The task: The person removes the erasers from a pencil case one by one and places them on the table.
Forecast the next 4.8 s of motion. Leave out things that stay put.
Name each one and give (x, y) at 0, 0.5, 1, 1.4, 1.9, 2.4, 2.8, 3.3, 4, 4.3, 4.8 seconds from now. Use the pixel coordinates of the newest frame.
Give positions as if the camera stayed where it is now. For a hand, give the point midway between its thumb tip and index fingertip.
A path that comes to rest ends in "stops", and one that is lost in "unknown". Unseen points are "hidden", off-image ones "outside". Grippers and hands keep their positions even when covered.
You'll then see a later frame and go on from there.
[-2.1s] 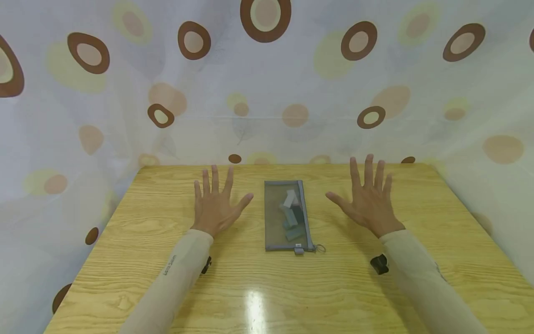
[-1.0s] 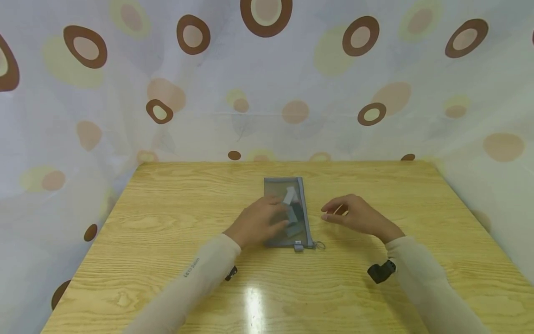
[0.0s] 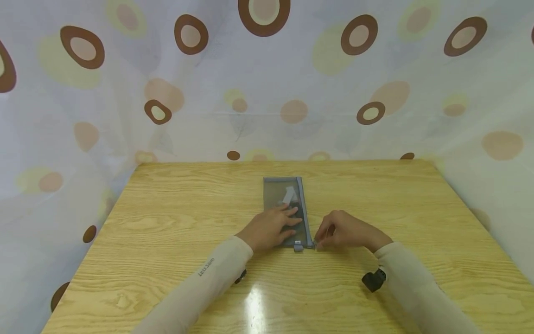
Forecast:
right hand: (321, 242) (324, 243) (323, 239) (321, 235) (321, 233) (321, 229) (319, 228) (319, 229) (319, 226) (319, 224) (319, 220)

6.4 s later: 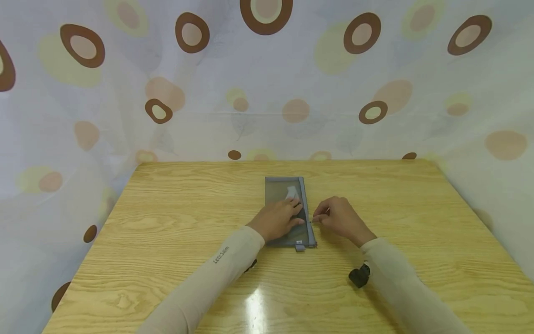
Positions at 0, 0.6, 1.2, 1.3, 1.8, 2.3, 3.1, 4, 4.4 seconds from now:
right hand: (318, 216) (320, 212) (319, 208) (319, 207) (317, 207) (318, 207) (318, 205) (316, 198) (316, 197)

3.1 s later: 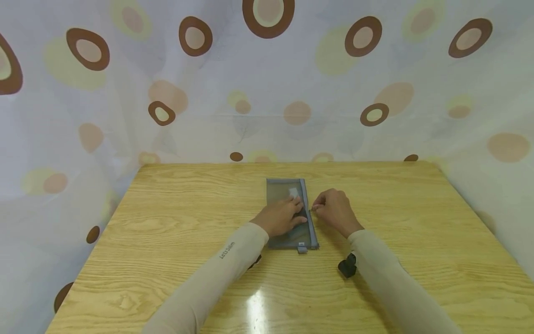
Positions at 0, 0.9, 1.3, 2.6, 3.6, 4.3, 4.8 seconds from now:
right hand: (319, 206) (318, 200) (318, 198) (316, 198) (316, 194) stops

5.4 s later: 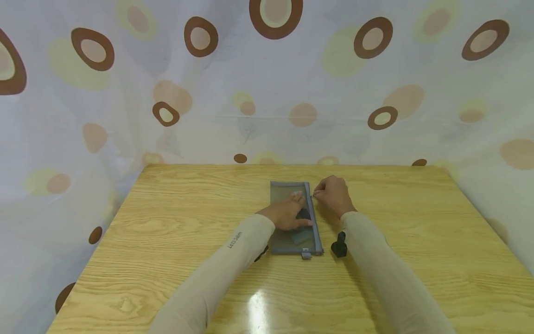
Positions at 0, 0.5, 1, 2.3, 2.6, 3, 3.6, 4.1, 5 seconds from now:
right hand: (321, 192) (320, 188) (320, 187) (320, 182) (320, 183) (321, 182) (321, 178) (324, 169) (330, 173)

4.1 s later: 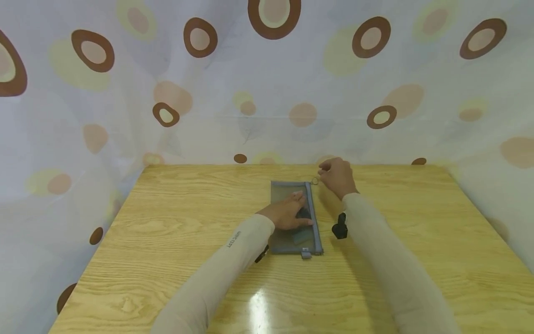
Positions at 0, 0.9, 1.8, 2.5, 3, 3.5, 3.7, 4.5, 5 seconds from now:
left hand: (314, 207) (319, 202) (321, 205) (318, 206) (315, 207) (314, 206) (315, 206) (314, 205) (314, 196)
right hand: (323, 169) (330, 172) (331, 182) (330, 184) (327, 191) (321, 207) (320, 209) (319, 213) (320, 214)

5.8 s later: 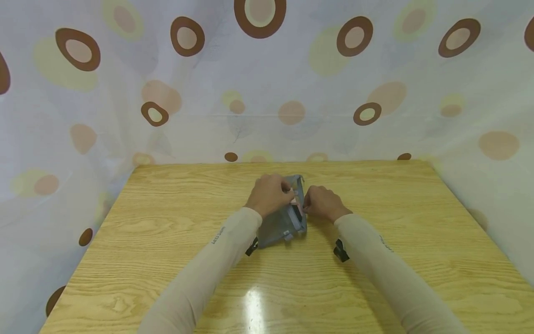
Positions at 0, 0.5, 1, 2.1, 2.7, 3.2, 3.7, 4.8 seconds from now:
left hand: (298, 191) (289, 190) (289, 192) (278, 198) (276, 200) (273, 201) (274, 203) (272, 206)

